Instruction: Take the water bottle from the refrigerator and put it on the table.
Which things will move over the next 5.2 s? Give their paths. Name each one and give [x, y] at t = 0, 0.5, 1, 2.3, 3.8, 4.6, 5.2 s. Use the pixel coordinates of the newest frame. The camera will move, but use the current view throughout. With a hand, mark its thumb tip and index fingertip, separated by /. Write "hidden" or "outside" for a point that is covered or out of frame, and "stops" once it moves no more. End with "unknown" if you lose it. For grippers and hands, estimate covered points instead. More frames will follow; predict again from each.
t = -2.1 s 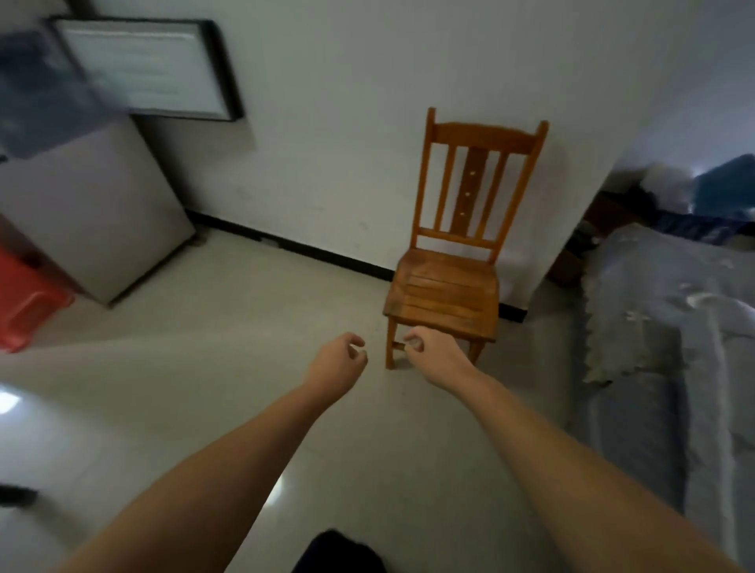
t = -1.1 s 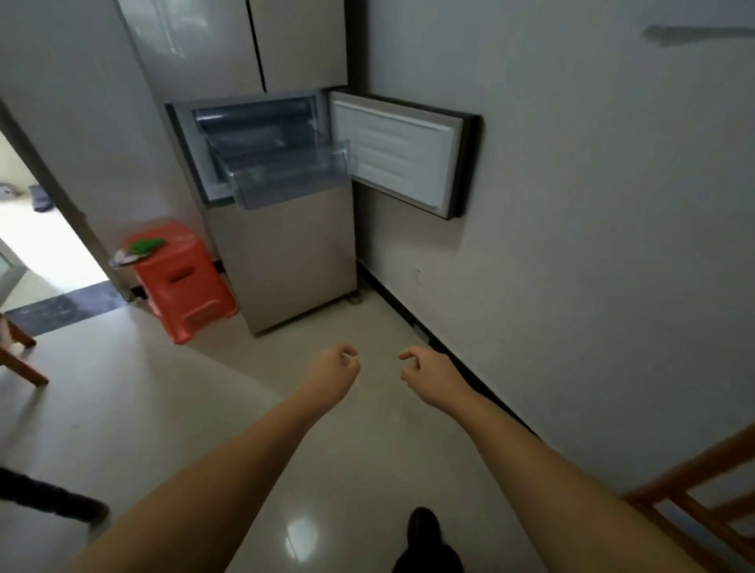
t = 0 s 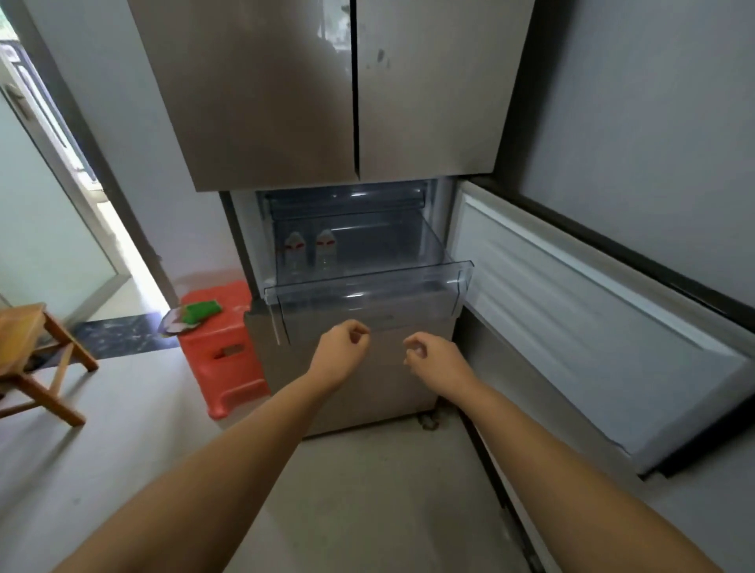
clear water bottle with red and white label: [295, 253] [295, 253] [296, 256] [326, 293] [383, 251] [513, 371] outside
clear water bottle with red and white label: [326, 252] [326, 252] [326, 260] [351, 298] [431, 260] [595, 461] outside
left hand: [365, 335]/[367, 329] [349, 239]/[348, 240] [315, 258]/[303, 260] [339, 267]/[320, 272] [395, 218]/[391, 228] [541, 365]/[543, 348] outside
right hand: [406, 352]/[401, 345] [379, 232]/[371, 235] [333, 251]/[333, 250] [332, 259]/[354, 256] [420, 208]/[418, 226] [596, 400]/[623, 419] unknown

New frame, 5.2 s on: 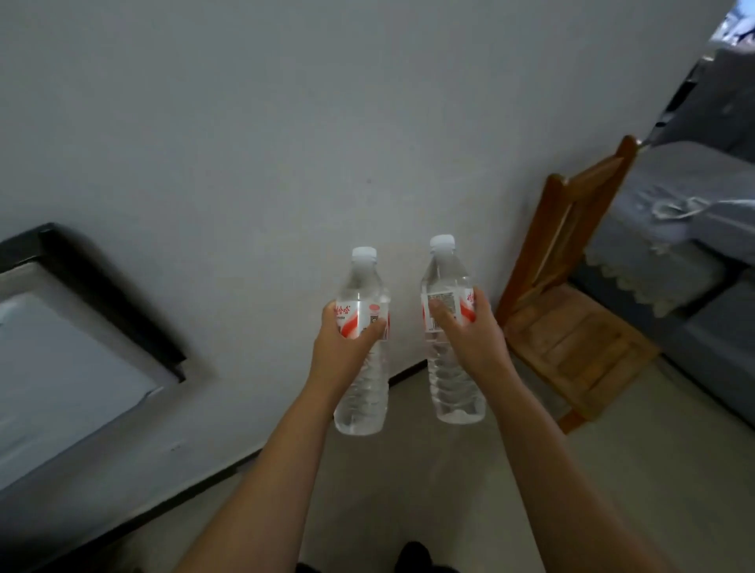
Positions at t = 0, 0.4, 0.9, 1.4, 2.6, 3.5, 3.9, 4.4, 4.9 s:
clear water bottle with red and white label: [362, 343] [522, 295] [721, 300] outside hidden hidden hidden hidden hidden
clear water bottle with red and white label: [452, 331] [611, 330] outside outside hidden hidden hidden hidden hidden
left hand: [383, 318]/[351, 297] [547, 282]/[523, 261] outside/[749, 275] outside unknown
right hand: [434, 299]/[453, 286] [607, 295]/[631, 291] outside outside unknown

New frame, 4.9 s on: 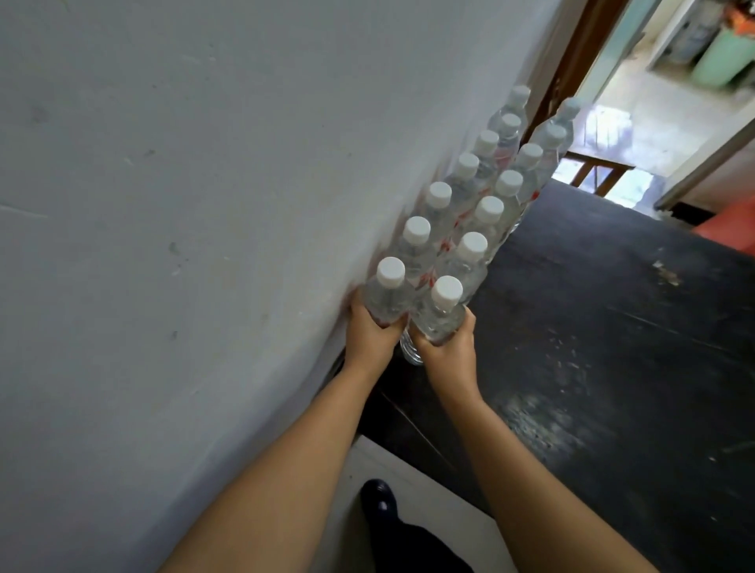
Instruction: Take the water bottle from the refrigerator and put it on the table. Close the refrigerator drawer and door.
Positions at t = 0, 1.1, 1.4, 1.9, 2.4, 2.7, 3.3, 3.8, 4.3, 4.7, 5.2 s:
clear water bottle with red and white label: [385, 305] [378, 340] [378, 340] [378, 340] hidden hidden hidden hidden hidden hidden hidden
clear water bottle with red and white label: [432, 321] [429, 355] [429, 355] [429, 355] hidden hidden hidden hidden hidden hidden hidden
left hand: [413, 314]/[397, 295] [317, 470]/[304, 426] [231, 565]/[224, 518] outside outside unknown
right hand: [409, 327]/[449, 301] [403, 460]/[398, 431] [313, 507]/[313, 483] [206, 565]/[201, 535] outside unknown

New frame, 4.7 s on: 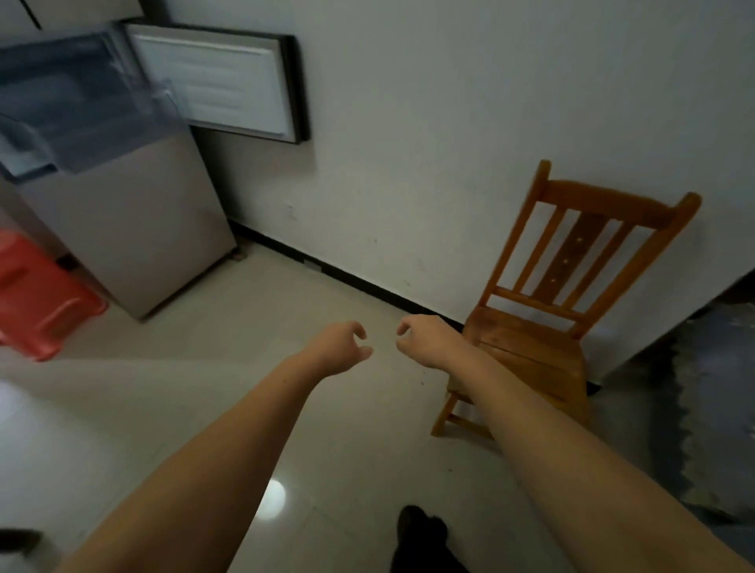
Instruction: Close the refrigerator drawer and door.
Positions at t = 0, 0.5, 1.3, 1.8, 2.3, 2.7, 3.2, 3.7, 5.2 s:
clear plastic refrigerator drawer: [88, 118] [88, 118] [88, 118] [88, 118] [88, 118] [89, 103] [77, 111] [71, 111] [59, 42]
refrigerator door with white inner lining: [218, 83] [218, 83] [218, 83] [218, 83] [218, 83] [218, 83] [218, 83] [218, 83] [196, 94]
left hand: [371, 348]/[362, 337] [318, 237]/[310, 236] [157, 168]/[153, 171] [133, 128]/[132, 134] [85, 114]/[90, 116] [63, 112]/[65, 109] [71, 133]/[52, 111] [64, 123]/[51, 110] [161, 39]/[159, 38]
right hand: [398, 337]/[400, 336] [343, 227]/[345, 234] [191, 158]/[195, 165] [169, 123]/[170, 130] [145, 97]/[151, 108] [123, 93]/[128, 101] [117, 118]/[96, 99] [115, 113]/[93, 98] [166, 41]/[172, 46]

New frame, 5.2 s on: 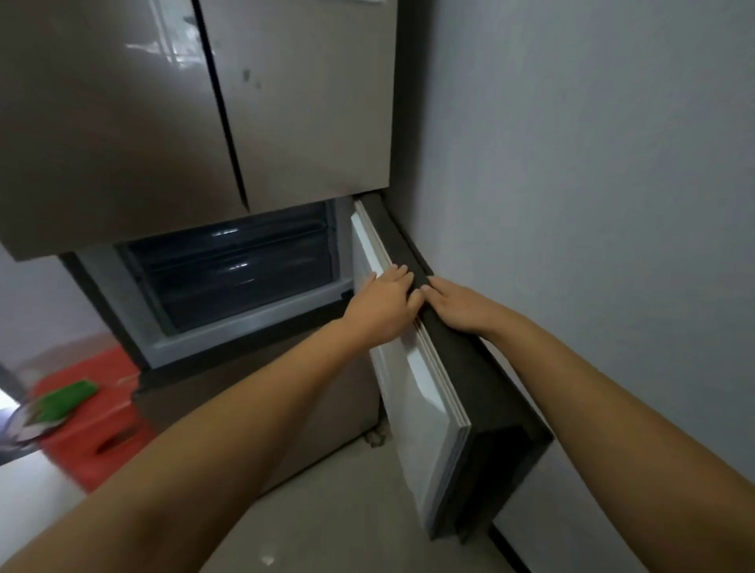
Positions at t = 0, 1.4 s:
refrigerator door with white inner lining: [436, 372] [278, 286]
left hand: [418, 289]/[411, 273] [179, 274]/[169, 244]
right hand: [424, 285]/[425, 277] [240, 264]/[219, 225]

